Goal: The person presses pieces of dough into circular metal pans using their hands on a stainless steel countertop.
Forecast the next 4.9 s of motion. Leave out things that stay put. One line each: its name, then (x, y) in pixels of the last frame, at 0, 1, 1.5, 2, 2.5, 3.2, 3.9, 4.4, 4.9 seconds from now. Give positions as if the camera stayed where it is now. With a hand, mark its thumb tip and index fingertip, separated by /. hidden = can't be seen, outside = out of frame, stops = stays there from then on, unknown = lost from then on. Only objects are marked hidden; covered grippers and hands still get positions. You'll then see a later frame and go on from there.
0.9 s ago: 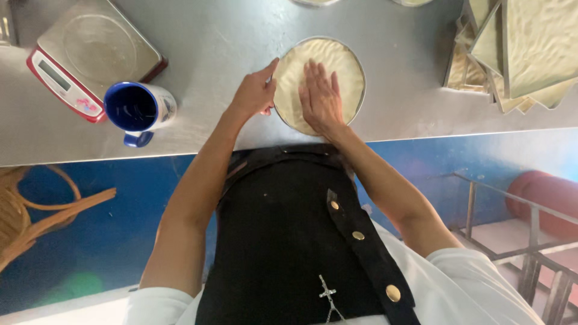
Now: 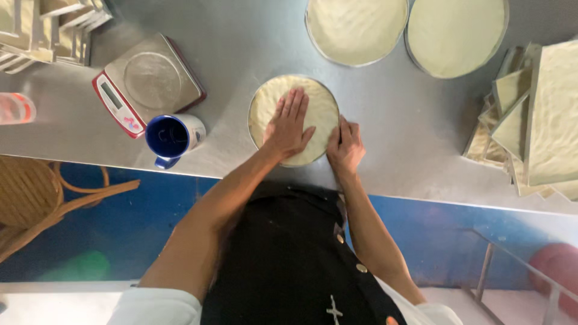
round metal pan with dough: (294, 121) (323, 125) (328, 136) (330, 132) (325, 135) (328, 130) (303, 116) (308, 111) (304, 115)
left hand: (311, 127)/(301, 96) (286, 105)/(282, 90) (286, 117)/(298, 105) (287, 119)/(296, 103) (286, 119)/(295, 104) (286, 110)/(293, 102) (264, 134)/(264, 144) (314, 140)/(310, 111) (338, 127)/(333, 95)
right hand: (335, 131)/(338, 119) (365, 118)/(366, 108) (300, 134)/(307, 112) (299, 115)/(310, 93) (310, 127)/(321, 105) (291, 132)/(293, 115) (357, 114)/(360, 100) (340, 141)/(354, 116) (335, 142)/(347, 118)

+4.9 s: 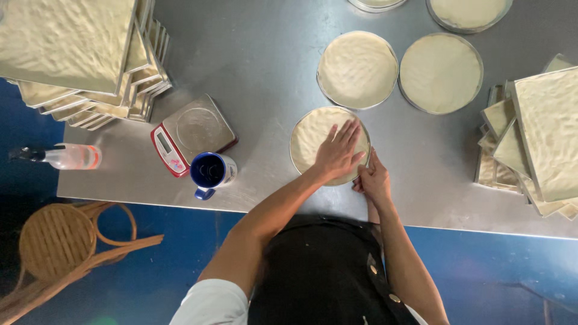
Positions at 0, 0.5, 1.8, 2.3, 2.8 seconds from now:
round metal pan with dough: (331, 145) (331, 153) (354, 166) (353, 151) (355, 165)
left hand: (362, 155)/(355, 128) (345, 157)/(336, 131) (318, 149)/(323, 142) (320, 151)/(314, 134) (317, 150)/(322, 144)
right hand: (360, 168)/(369, 149) (365, 169)/(372, 150) (316, 170)/(322, 151) (327, 162)/(330, 140) (317, 166)/(323, 146)

